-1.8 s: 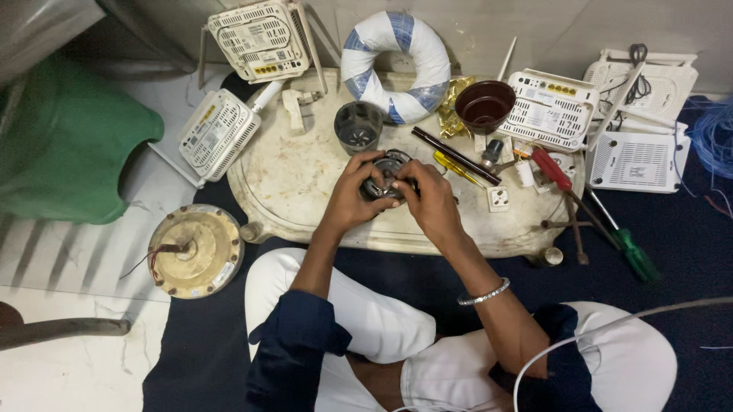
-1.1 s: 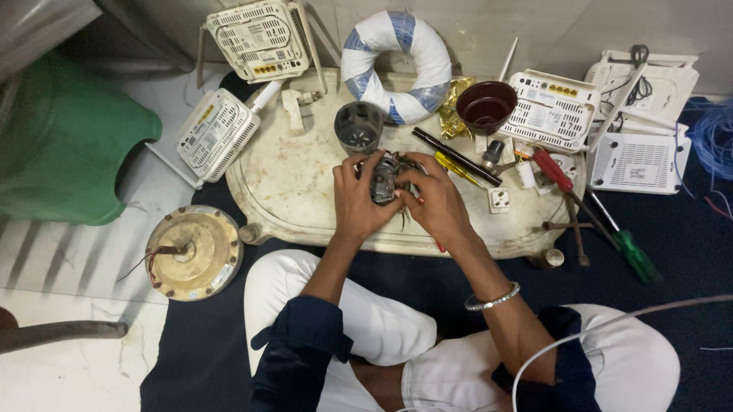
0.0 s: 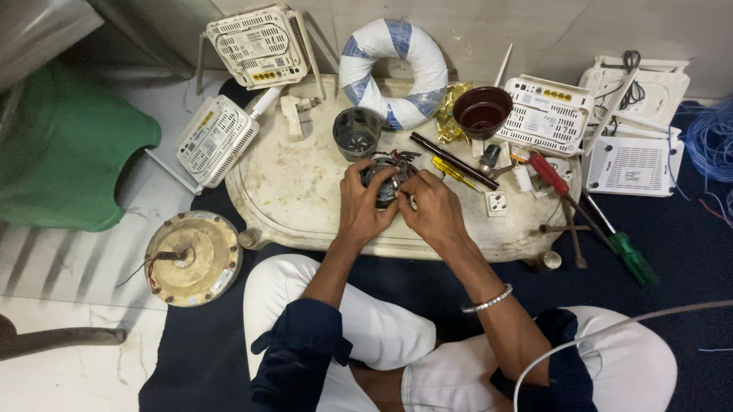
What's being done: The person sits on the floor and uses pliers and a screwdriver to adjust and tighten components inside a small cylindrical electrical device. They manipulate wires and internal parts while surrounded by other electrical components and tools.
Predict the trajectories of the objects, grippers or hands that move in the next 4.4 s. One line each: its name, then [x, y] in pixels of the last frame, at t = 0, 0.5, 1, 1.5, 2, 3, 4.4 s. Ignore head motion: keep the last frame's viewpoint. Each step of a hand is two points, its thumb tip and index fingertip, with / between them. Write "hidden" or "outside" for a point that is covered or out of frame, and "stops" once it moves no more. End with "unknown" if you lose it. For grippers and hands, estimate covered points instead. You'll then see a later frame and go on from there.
small dark cylindrical motor with wires: [384, 183] [384, 184] [390, 185] [387, 183] [384, 184] [369, 179] [364, 177]
red-handled pliers: [438, 247] [438, 247] [426, 210] [427, 208] [431, 189] [413, 207] [411, 221]
left hand: [399, 199]/[393, 168] [402, 200]/[392, 168] [409, 206]/[379, 158] [410, 203]/[360, 154] [404, 199]/[373, 159] [391, 188]/[375, 160] [381, 186]/[370, 160]
right hand: [400, 196]/[406, 192] [402, 195]/[405, 190] [423, 221]/[435, 206] [420, 228]/[428, 209] [425, 207]/[436, 203] [407, 211]/[407, 215] [406, 216]/[405, 237]

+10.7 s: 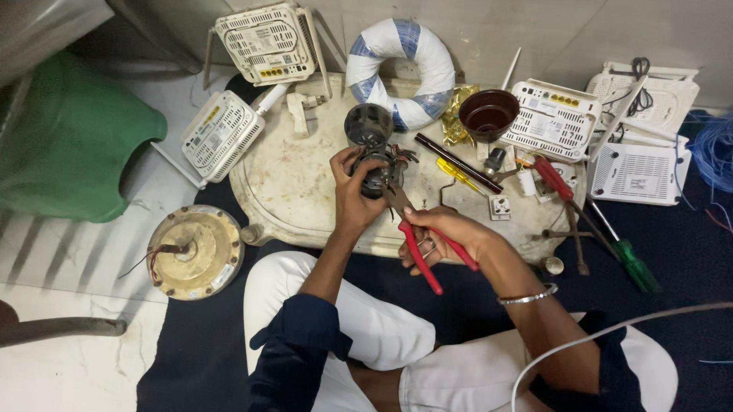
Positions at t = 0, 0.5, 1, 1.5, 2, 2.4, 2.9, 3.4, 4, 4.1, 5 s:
red-handled pliers: [412, 221] [392, 227] [390, 227] [391, 226] [389, 227] [392, 226] [415, 221] [395, 225] stops
right hand: [409, 210]/[407, 237] [394, 214]/[380, 238] [392, 217]/[379, 236] [391, 215]/[380, 239] [392, 215]/[378, 235] [392, 212]/[384, 237] [411, 212]/[413, 236] [395, 215]/[382, 236] [392, 217]/[377, 237] [392, 217]/[377, 236] [393, 213]/[384, 237]

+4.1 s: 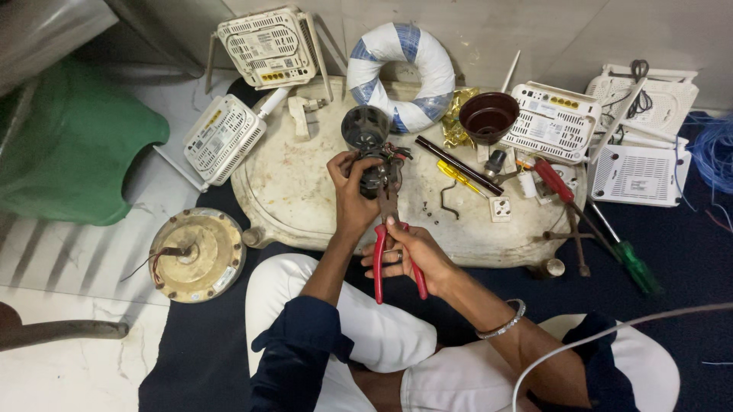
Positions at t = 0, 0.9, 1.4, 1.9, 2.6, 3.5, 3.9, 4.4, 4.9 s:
red-handled pliers: [391, 228] [395, 226] [409, 223] [390, 226] [416, 222] [390, 227] [391, 228] [396, 226] [413, 221]
right hand: [393, 218]/[378, 237] [394, 214]/[385, 238] [409, 212]/[402, 239] [393, 217]/[374, 237] [412, 213]/[415, 235] [393, 217]/[377, 238] [394, 218]/[377, 237] [396, 214]/[388, 237] [415, 212]/[409, 234]

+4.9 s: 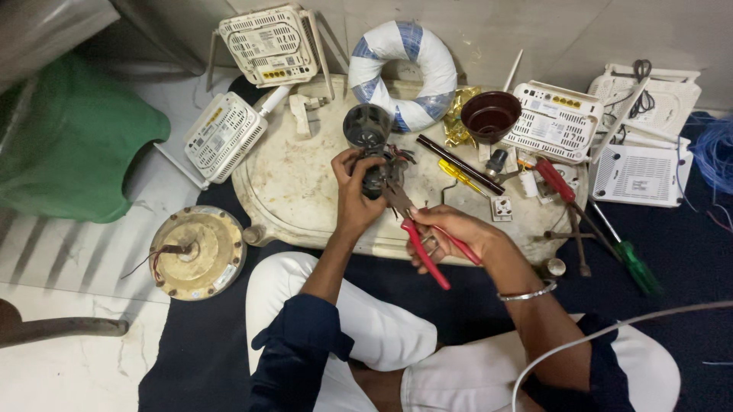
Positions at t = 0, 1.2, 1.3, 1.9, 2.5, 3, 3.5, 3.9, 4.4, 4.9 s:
red-handled pliers: [415, 220] [410, 220] [404, 220] [411, 222] [394, 225] [399, 225] [398, 230] [396, 222] [410, 220] [392, 221]
left hand: [387, 187]/[382, 162] [393, 183]/[379, 160] [394, 182]/[376, 157] [391, 181]/[364, 149] [401, 185]/[359, 148] [399, 182]/[353, 148] [400, 180]/[348, 146] stops
right hand: [417, 210]/[411, 232] [410, 209]/[409, 234] [405, 210]/[398, 236] [408, 212]/[408, 238] [398, 213]/[383, 234] [398, 215]/[391, 235] [397, 224]/[379, 245] [402, 210]/[396, 236] [417, 209]/[403, 237] [399, 215]/[381, 234]

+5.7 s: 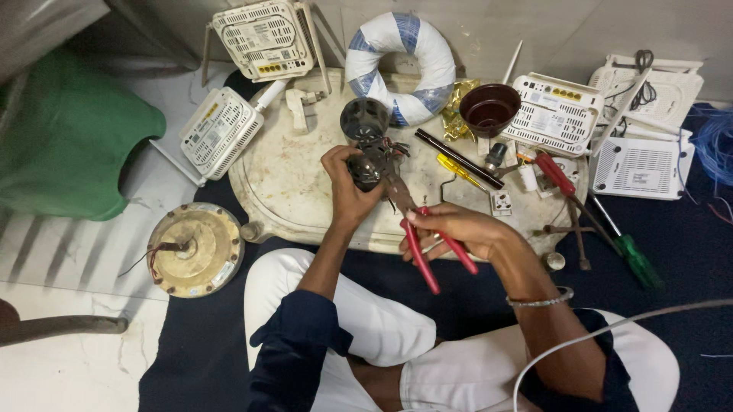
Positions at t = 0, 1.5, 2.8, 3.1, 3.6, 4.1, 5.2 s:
small dark cylindrical motor with wires: [369, 168] [379, 174] stops
red-handled pliers: [413, 219] [425, 251] stops
left hand: [382, 178]/[356, 152] [398, 190]/[387, 165] [397, 187]/[380, 161] [397, 188]/[383, 163] [396, 185]/[376, 160] [394, 187]/[373, 160] [393, 185]/[380, 161]
right hand: [412, 215]/[410, 237] [393, 191]/[400, 183] [395, 189]/[397, 182] [392, 187]/[399, 181] stops

